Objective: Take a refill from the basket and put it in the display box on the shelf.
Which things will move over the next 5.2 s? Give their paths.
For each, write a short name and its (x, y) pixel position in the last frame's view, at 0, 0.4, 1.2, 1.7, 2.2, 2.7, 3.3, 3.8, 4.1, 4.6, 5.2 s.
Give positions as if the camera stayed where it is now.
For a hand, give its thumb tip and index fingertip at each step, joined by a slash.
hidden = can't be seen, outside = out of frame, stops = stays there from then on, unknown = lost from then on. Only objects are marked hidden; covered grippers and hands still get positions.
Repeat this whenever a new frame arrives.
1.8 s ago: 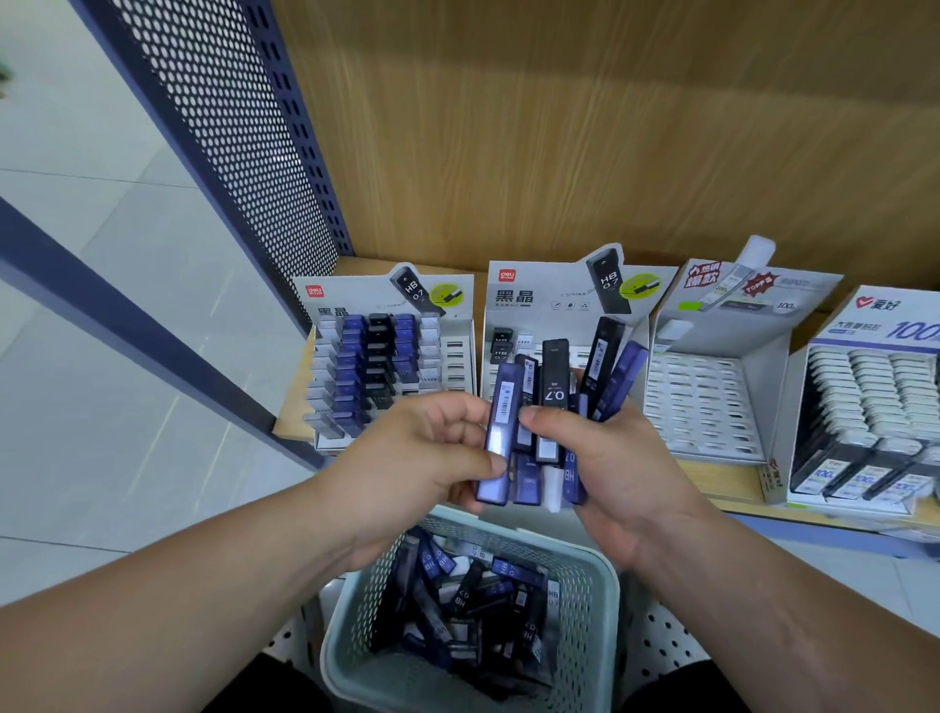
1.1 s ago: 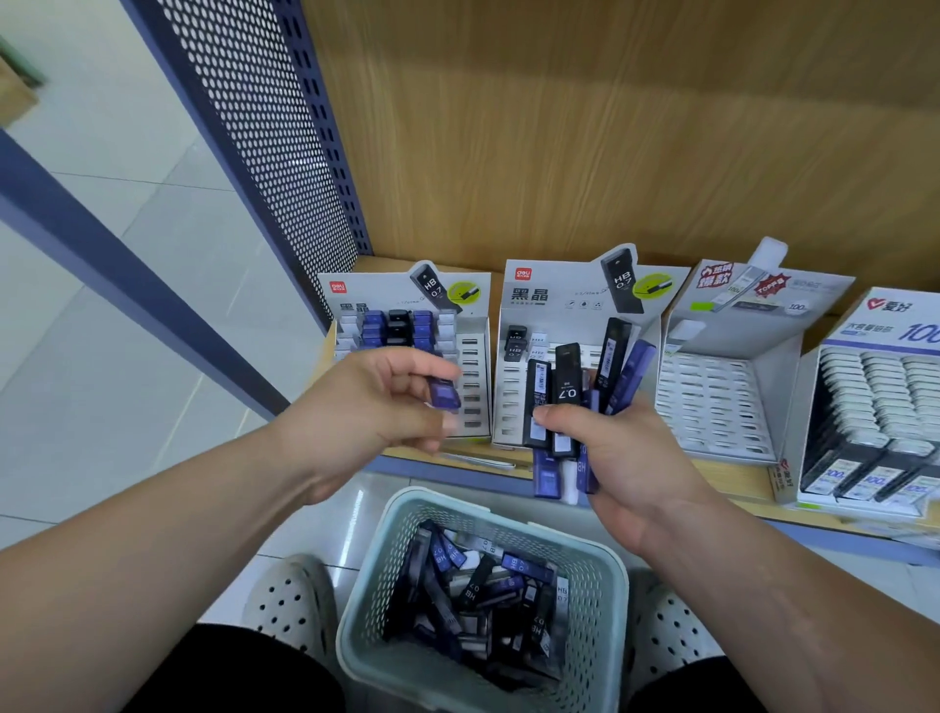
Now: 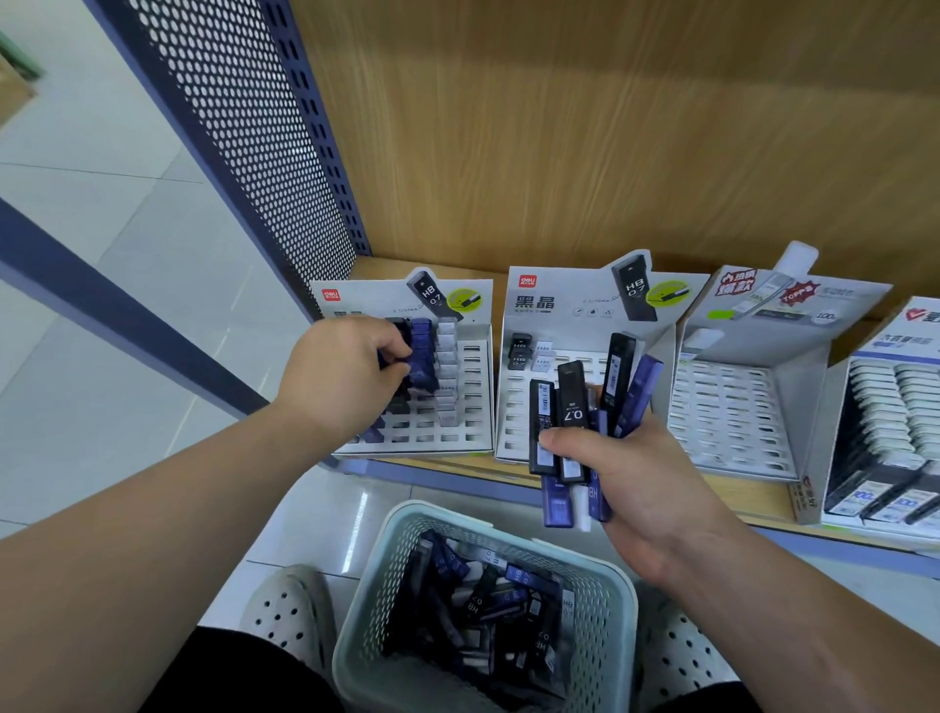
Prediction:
bunch of black and blue refill cases: (587, 425) (592, 430) (574, 427) (604, 434) (696, 461) (713, 462) (691, 436) (708, 444) (719, 440) (729, 428) (658, 420)
blue refill case: (398, 362) (412, 378) (423, 377) stops
black refill case: (542, 426) (546, 429) (524, 432) (543, 431) (593, 426) (539, 362) (523, 369) stops
blue refill case: hidden hidden hidden hidden (643, 490) (663, 497) (642, 468) (656, 475) (670, 471) (668, 453) (570, 411)
black HB 0.7 refill case: (571, 404) (577, 407) (553, 407) (588, 407) (677, 436) (691, 434) (670, 408) (687, 415) (701, 412) (713, 401) (640, 386)
clear refill case with white cap: (580, 500) (585, 505) (565, 508) (586, 511) (670, 540) (693, 542) (674, 513) (687, 522) (699, 518) (691, 499) (604, 479)
left hand: (401, 361)/(406, 354) (398, 375)/(403, 370) (520, 429)/(514, 434) (541, 430)/(547, 411) (610, 444)/(595, 418) (526, 337)/(531, 345) (519, 352)/(512, 358) (523, 349)/(513, 356) (517, 357)/(517, 356) (668, 399)/(646, 443) (533, 472)/(549, 462)
right hand: (536, 443)/(547, 402) (542, 445)/(551, 406) (523, 446)/(524, 409) (551, 442)/(542, 410) (635, 463)/(634, 424) (655, 470)/(654, 433) (634, 442)/(637, 412) (647, 453)/(652, 417) (662, 446)/(663, 416) (665, 426)/(669, 402) (586, 409)/(602, 387)

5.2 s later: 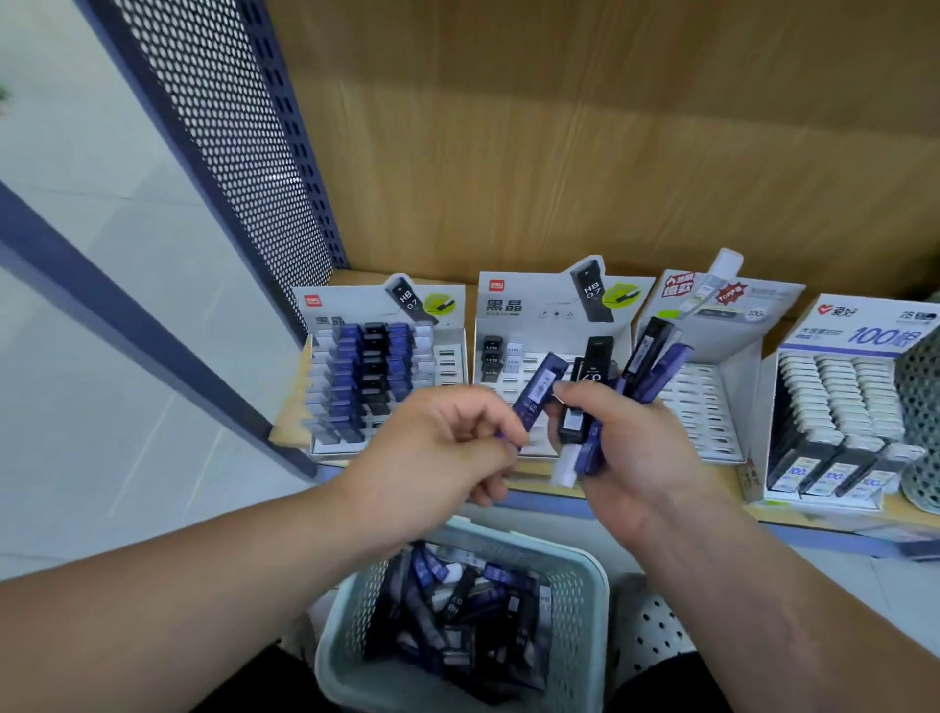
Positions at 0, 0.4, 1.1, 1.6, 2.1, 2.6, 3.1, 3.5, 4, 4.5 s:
bunch of black and blue refill cases: (613, 400) (569, 404) (595, 400) (605, 401) (587, 406) (517, 434) (540, 422) (588, 412) (639, 421) (662, 424)
blue refill case: (536, 394) (402, 390) (389, 377) (396, 389) (401, 396) hidden hidden hidden hidden hidden
black HB 0.7 refill case: (596, 370) (543, 383) (571, 380) (581, 379) (561, 383) (479, 429) (465, 389) (501, 430) (494, 397) (496, 374)
black HB 0.7 refill case: hidden hidden hidden hidden hidden hidden (513, 452) (556, 413) (606, 428) (630, 431)
clear refill case with white cap: (568, 456) (531, 469) (566, 472) (576, 470) (559, 476) (511, 521) (519, 499) (559, 475) (614, 485) (637, 488)
blue HB 0.7 refill case: hidden hidden hidden hidden hidden (526, 493) (543, 473) (584, 455) (633, 467) (658, 473)
left hand: (504, 449)/(518, 437) (414, 402)/(424, 383) (378, 366)/(374, 360) (387, 368)/(382, 376) (396, 382)/(391, 385) (487, 392)/(487, 391) (450, 359)/(450, 357) (488, 462)/(515, 393) (493, 385)/(498, 367) (475, 372)/(483, 367)
right hand: (551, 393)/(564, 374) (506, 407)/(515, 402) (534, 409)/(543, 386) (544, 405)/(553, 387) (526, 414)/(533, 399) (453, 481)/(459, 453) (465, 467)/(463, 426) (524, 423)/(525, 401) (574, 430)/(578, 411) (601, 430)/(602, 418)

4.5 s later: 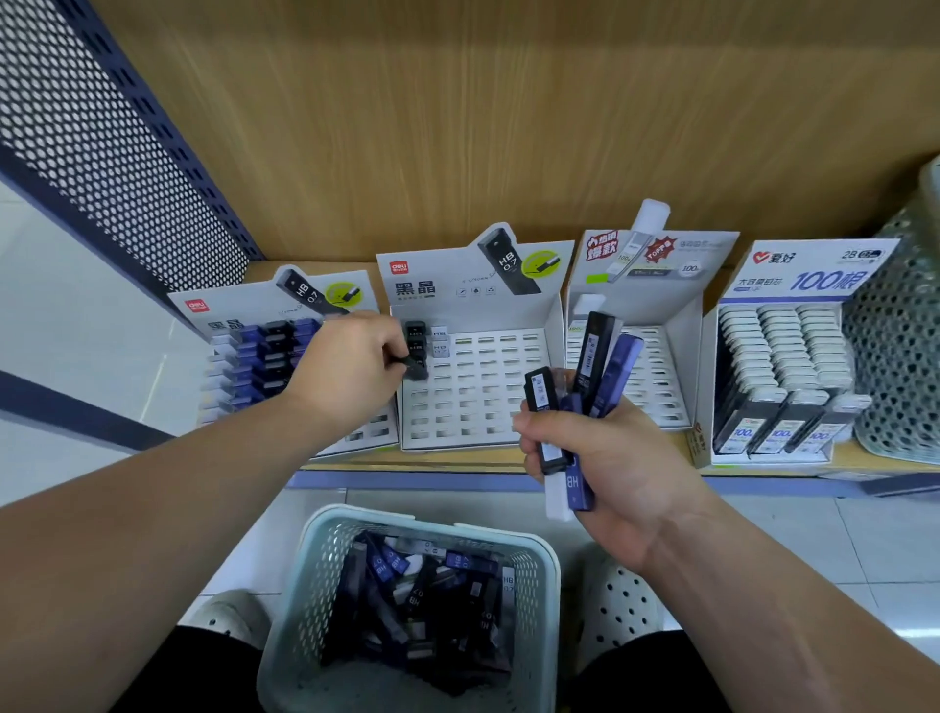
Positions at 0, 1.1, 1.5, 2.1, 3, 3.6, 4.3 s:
bunch of black and blue refill cases: (580, 409) (526, 428) (495, 437) (521, 406) (526, 409) (557, 408) (566, 402)
black HB 0.7 refill case: (546, 419) (493, 444) (461, 468) (423, 410) (462, 476) (403, 372) (414, 385)
black HB 0.7 refill case: hidden hidden hidden (481, 421) (489, 428) (523, 423) (532, 421)
clear refill case with white cap: (555, 482) (516, 514) (478, 505) (486, 476) (503, 458) (535, 449) (543, 445)
blue HB 0.7 refill case: (577, 463) (532, 490) (500, 503) (509, 457) (517, 469) (547, 465) (556, 462)
left hand: (393, 365)/(401, 359) (482, 378)/(482, 389) (456, 440)/(450, 419) (397, 431)/(382, 406) (439, 433)/(439, 425) (395, 377)/(406, 369) (401, 377)/(412, 369)
right hand: (511, 423)/(521, 406) (448, 473)/(466, 439) (412, 476)/(425, 446) (446, 403)/(460, 396) (457, 439)/(467, 413) (491, 433)/(506, 411) (502, 432)/(516, 410)

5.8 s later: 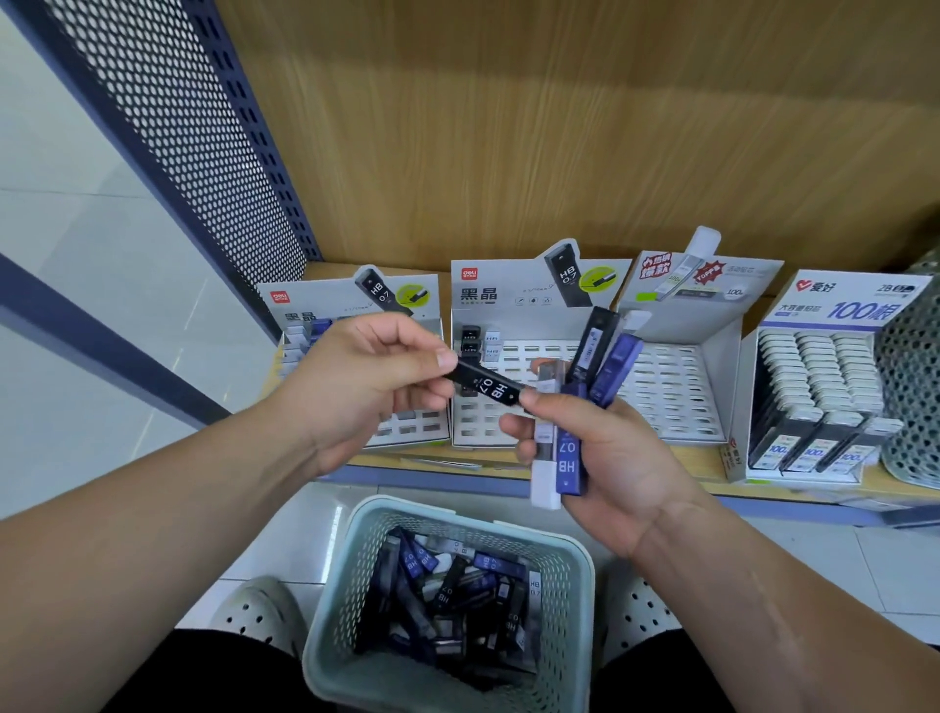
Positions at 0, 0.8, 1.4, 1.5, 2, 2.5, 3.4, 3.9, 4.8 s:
bunch of black and blue refill cases: (583, 397) (625, 399) (648, 403) (650, 403) (613, 399) (582, 414) (736, 407) (817, 421) (860, 438)
black HB 0.7 refill case: (483, 382) (460, 367) (471, 392) (470, 391) hidden hidden hidden hidden hidden
clear refill case with white cap: (546, 435) (596, 429) (624, 430) (626, 431) (595, 432) (551, 454) (629, 500) (699, 482) (679, 327)
blue HB 0.7 refill case: (570, 445) (608, 446) (631, 448) (632, 448) (612, 455) (582, 479) (699, 494) (779, 485) (822, 496)
blue refill case: (614, 373) (656, 380) (678, 382) (680, 383) (644, 372) (603, 384) (763, 389) (848, 411) (887, 432)
left hand: (452, 365)/(447, 360) (458, 355)/(464, 365) (463, 386)/(465, 384) (462, 385)/(462, 385) (495, 369)/(494, 381) (542, 416)/(529, 396) (609, 562)/(636, 416) (690, 442)/(731, 411) (665, 313)/(665, 312)
right hand: (512, 400)/(519, 379) (562, 408)/(575, 376) (585, 413)/(592, 377) (587, 413)/(595, 377) (571, 436)/(542, 389) (512, 451)/(496, 409) (634, 440)/(652, 390) (736, 432)/(760, 408) (790, 442)/(812, 423)

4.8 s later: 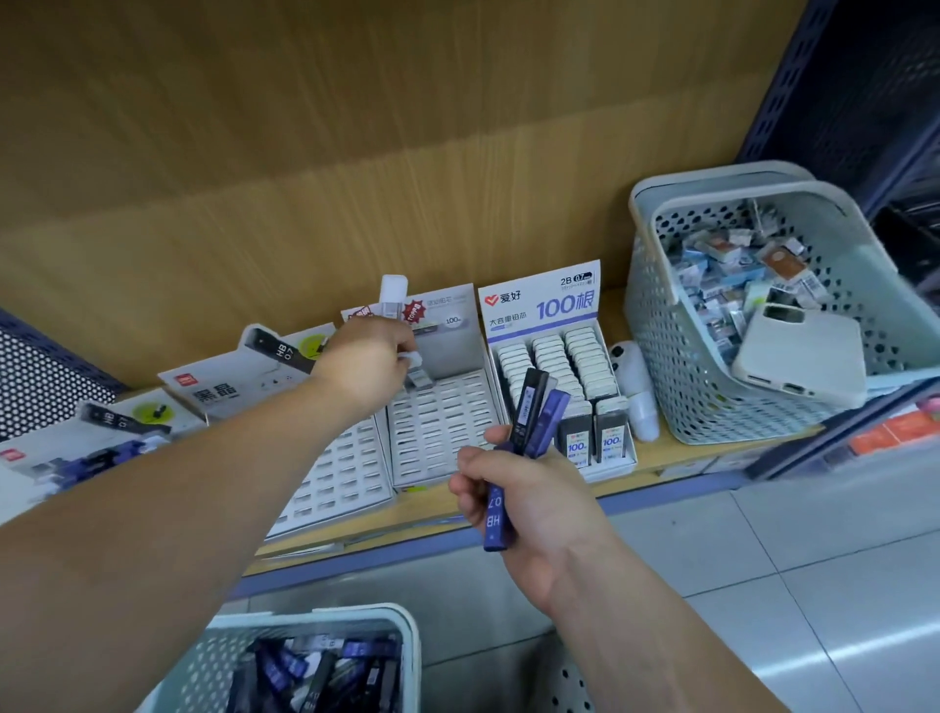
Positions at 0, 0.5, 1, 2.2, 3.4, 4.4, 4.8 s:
bunch of black and blue refill cases: (523, 438) (501, 433) (478, 433) (198, 467) (314, 415) (355, 412) (344, 409)
blue HB 0.7 refill case: (496, 509) (474, 499) (444, 503) (5, 619) (224, 421) (264, 417) (272, 421)
black HB 0.7 refill case: hidden hidden hidden (159, 532) (287, 466) (324, 449) (309, 451)
blue refill case: (545, 425) (524, 418) (501, 417) (209, 454) (324, 409) (367, 404) (358, 402)
left hand: (405, 355)/(409, 353) (394, 371)/(416, 354) (379, 393)/(418, 348) (10, 632)/(11, 619) (231, 409)/(236, 409) (263, 409)/(272, 416) (250, 431)/(280, 422)
right hand: (457, 463)/(479, 437) (434, 461)/(456, 426) (409, 462)/(429, 423) (123, 510)/(155, 485) (260, 457)/(286, 434) (301, 451)/(324, 432) (298, 460)/(308, 427)

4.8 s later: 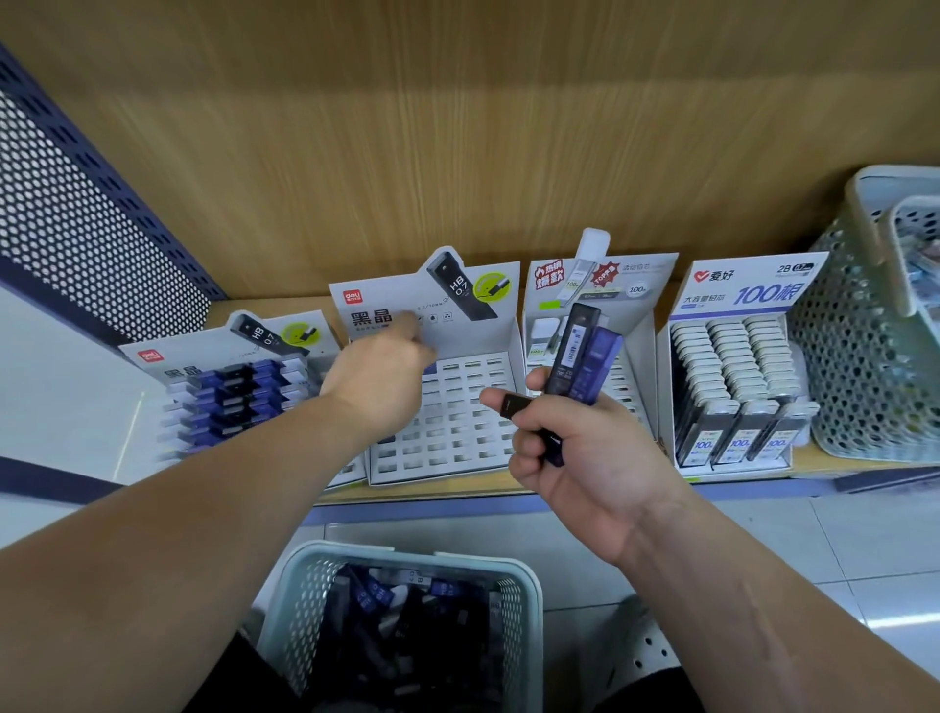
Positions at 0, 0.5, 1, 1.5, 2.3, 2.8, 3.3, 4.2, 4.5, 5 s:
bunch of black and blue refill cases: (573, 375) (541, 377) (456, 383) (452, 385) (512, 382) (507, 397) (459, 386) (405, 409) stops
black HB 0.7 refill case: (526, 413) (477, 416) (358, 431) (320, 486) (367, 448) (374, 448) (368, 451) (358, 458) stops
blue refill case: (592, 370) (555, 371) (460, 385) (451, 390) (511, 388) (506, 400) (437, 433) (238, 443) (226, 432) (264, 450)
left hand: (395, 371)/(419, 365) (467, 415)/(486, 399) (353, 438)/(337, 432) (364, 464)/(373, 435) (359, 439)/(360, 444) (368, 441)/(373, 453) (412, 373)/(413, 400) (222, 436)/(213, 434) (217, 417)/(217, 414) (250, 438)/(253, 441)
right hand: (512, 420)/(525, 387) (469, 386)/(494, 392) (390, 374)/(399, 387) (377, 430)/(427, 415) (451, 404)/(474, 409) (457, 385)/(474, 407) (438, 389)/(425, 429) (374, 408)/(378, 440) stops

